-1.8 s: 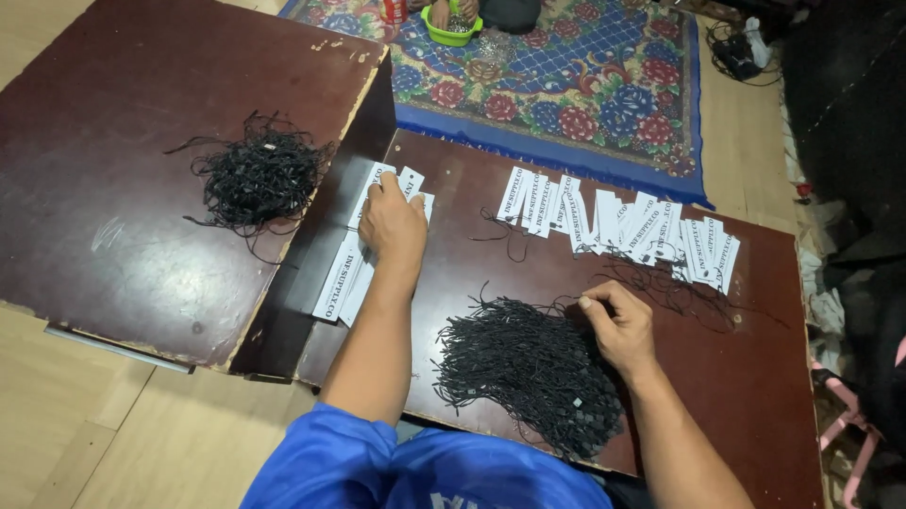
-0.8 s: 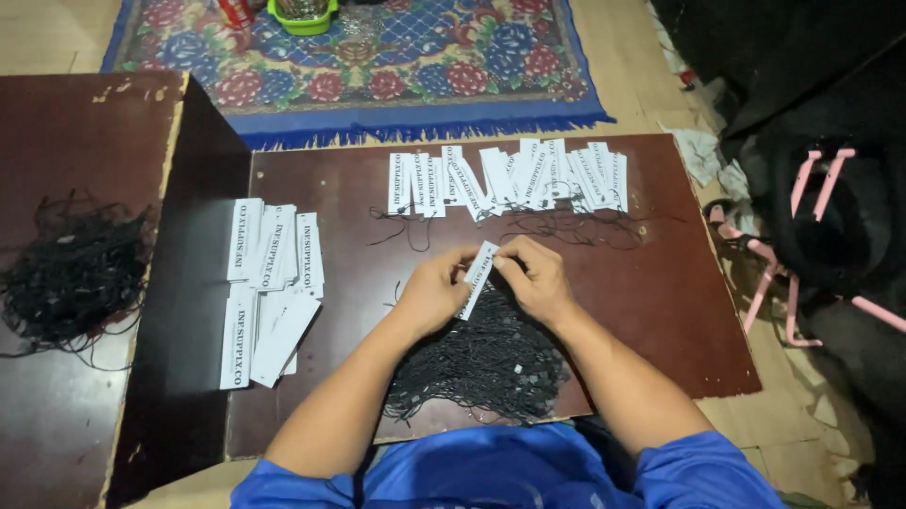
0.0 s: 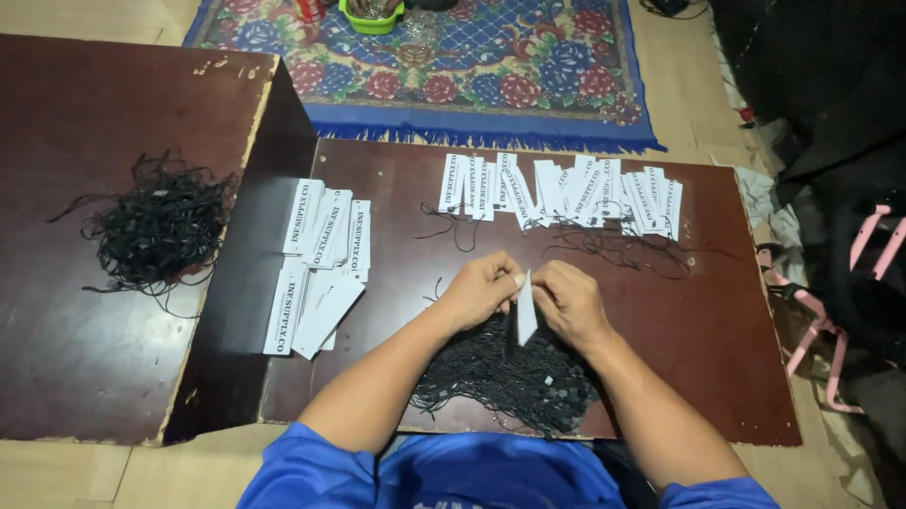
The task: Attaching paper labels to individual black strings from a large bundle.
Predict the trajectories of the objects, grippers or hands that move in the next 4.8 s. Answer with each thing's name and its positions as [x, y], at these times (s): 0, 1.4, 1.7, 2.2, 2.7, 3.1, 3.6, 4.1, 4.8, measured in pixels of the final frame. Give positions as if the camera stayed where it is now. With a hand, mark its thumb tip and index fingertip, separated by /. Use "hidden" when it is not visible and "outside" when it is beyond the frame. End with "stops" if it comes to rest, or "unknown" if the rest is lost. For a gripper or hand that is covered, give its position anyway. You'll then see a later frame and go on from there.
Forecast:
white printed paper label: [525, 310] [518, 259] [538, 237] [542, 238] [539, 246] [538, 246] [604, 205] [705, 193] [641, 202]
thin black string: [522, 280] [513, 282] [513, 266] [540, 282] [531, 286] [531, 287] [541, 250] [618, 250] [601, 243]
left hand: [519, 279]/[521, 281] [491, 247]/[496, 248] [479, 236]/[474, 237] [529, 290]/[519, 235] [524, 286]/[521, 284] [529, 293]/[520, 290] [501, 262]/[502, 264] [491, 258]/[491, 258] [471, 243]/[471, 244]
right hand: [528, 284]/[529, 287] [536, 277]/[538, 279] [548, 268]/[550, 267] [549, 268]/[552, 265] [541, 274]/[544, 272] [539, 277]/[541, 275] [595, 240]/[601, 239] [672, 229]/[681, 230] [651, 232]/[654, 220]

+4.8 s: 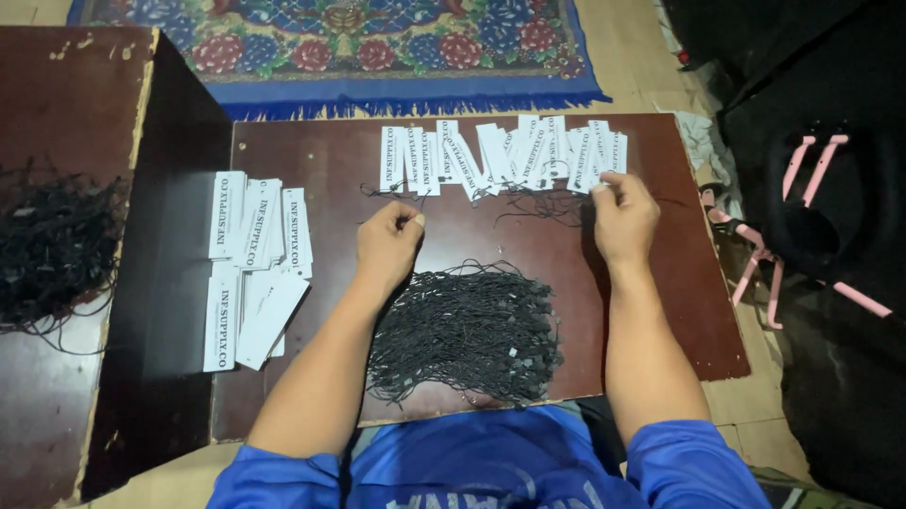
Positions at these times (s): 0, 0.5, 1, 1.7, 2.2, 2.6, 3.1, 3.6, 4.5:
thin black string: hidden hidden hidden [503, 266] [496, 256] [504, 255] [490, 257] [512, 245] [478, 232]
left hand: [418, 221]/[419, 222] [433, 234]/[431, 233] [432, 235]/[433, 233] [429, 233]/[431, 230] [433, 234]/[431, 233] [491, 283]/[493, 233] [494, 282]/[496, 228] [478, 263]/[480, 263] [421, 222]/[418, 226]
right hand: [600, 188]/[601, 176] [540, 271]/[540, 257] [546, 276]/[549, 254] [534, 281]/[540, 265] [520, 259]/[522, 250] [520, 263]/[530, 257] [510, 258]/[502, 257] [547, 221]/[542, 213] [541, 237]/[536, 230]

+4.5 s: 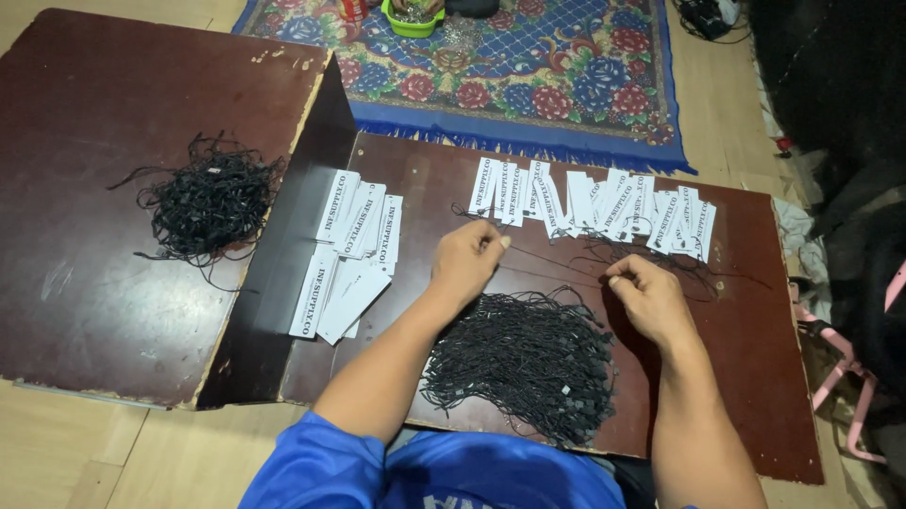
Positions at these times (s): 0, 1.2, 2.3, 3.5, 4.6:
thin black string: [555, 266] [561, 296] [554, 287] [550, 288] [563, 279]
left hand: [504, 245]/[499, 248] [561, 292]/[531, 302] [404, 206]/[385, 202] [362, 200]/[353, 201] [388, 194]/[390, 197]
right hand: [614, 284]/[609, 277] [550, 294]/[552, 301] [563, 279]/[560, 282] [558, 282]/[557, 287] [576, 268]/[574, 270]

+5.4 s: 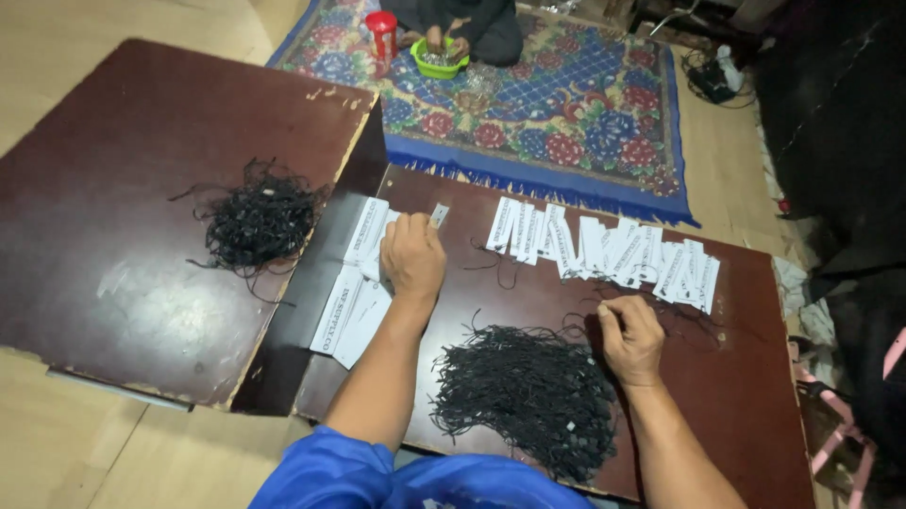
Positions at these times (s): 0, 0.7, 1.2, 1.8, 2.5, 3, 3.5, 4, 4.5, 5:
white printed paper label: [428, 235] [427, 233] [424, 232] [419, 230] [417, 227] [418, 226] [426, 227] [453, 247] [510, 280] [496, 274]
left hand: [428, 227]/[430, 229] [425, 226]/[423, 231] [424, 223]/[422, 229] [415, 226]/[416, 227] [414, 221]/[415, 222] [416, 221]/[417, 223] [423, 221]/[424, 224] [454, 238]/[454, 239] [507, 271]/[513, 262] [495, 266]/[501, 258]
right hand: [603, 306]/[603, 307] [594, 312]/[594, 316] [599, 312]/[601, 318] [603, 312]/[603, 318] [618, 307]/[618, 316] [615, 302]/[616, 310] [611, 303]/[611, 309] [611, 303]/[611, 306] [598, 310]/[596, 310] [603, 304]/[603, 306]

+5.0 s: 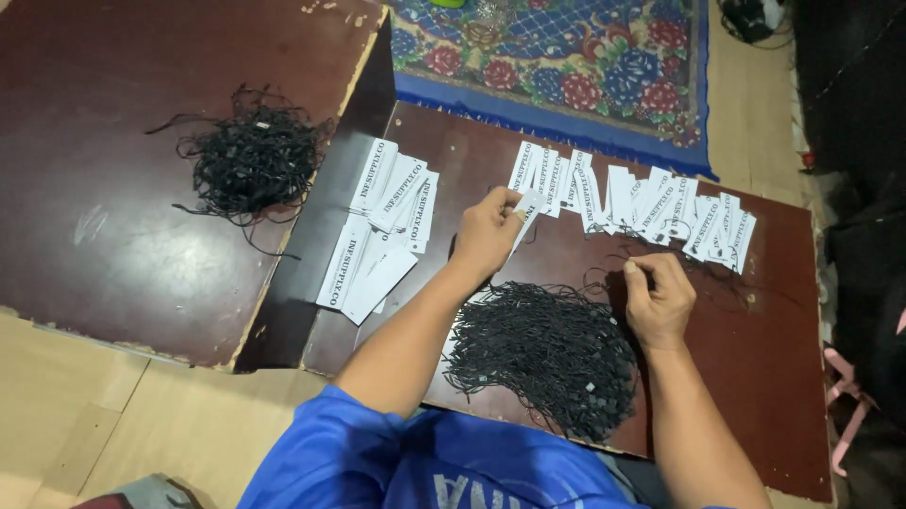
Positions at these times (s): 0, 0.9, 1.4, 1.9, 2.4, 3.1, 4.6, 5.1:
white printed paper label: [517, 226] [511, 221] [513, 215] [533, 243] [564, 282] [566, 293] stops
thin black string: [614, 264] [626, 268] [632, 260] [612, 269] [595, 269] [596, 273] stops
left hand: [516, 217]/[522, 209] [510, 215]/[515, 200] [506, 213]/[513, 200] [531, 231]/[537, 220] [567, 277]/[584, 257] [573, 293]/[588, 270] [583, 292]/[599, 264] [578, 294]/[595, 265]
right hand: [632, 260]/[631, 262] [645, 264]/[643, 267] [652, 256]/[650, 260] [623, 264]/[621, 266] [599, 268]/[595, 270] [596, 274]/[596, 274] stops

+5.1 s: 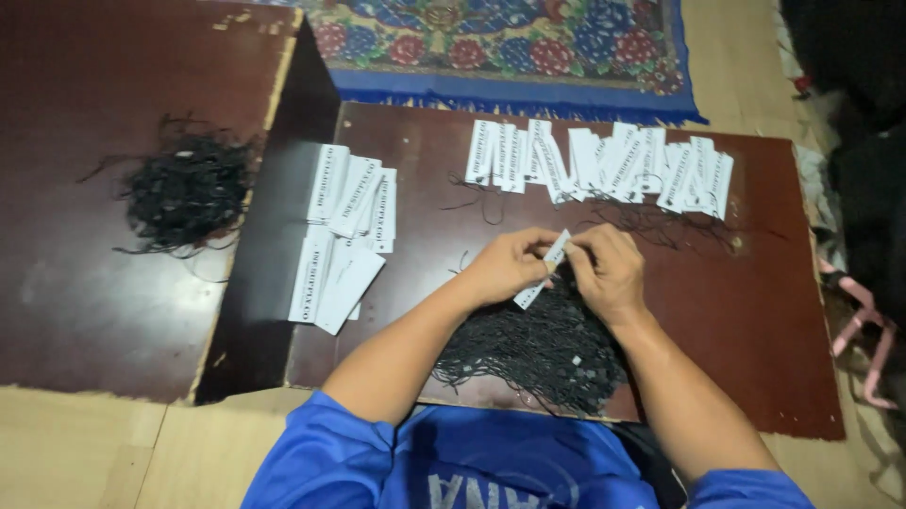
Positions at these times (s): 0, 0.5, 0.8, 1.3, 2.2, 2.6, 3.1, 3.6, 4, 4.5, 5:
white printed paper label: [542, 270] [543, 269] [545, 277] [544, 280] [535, 281] [530, 285] [531, 291] [527, 287] [527, 289] [531, 290] [539, 297]
left hand: [548, 271]/[563, 238] [556, 266]/[567, 241] [555, 257]/[559, 244] [548, 267]/[560, 245] [558, 255]/[562, 250] [550, 254]/[555, 254] stops
right hand: [566, 242]/[569, 243] [572, 239]/[573, 242] [562, 250]/[562, 251] [563, 250]/[562, 250] [566, 250]/[564, 251] [557, 261]/[556, 264] stops

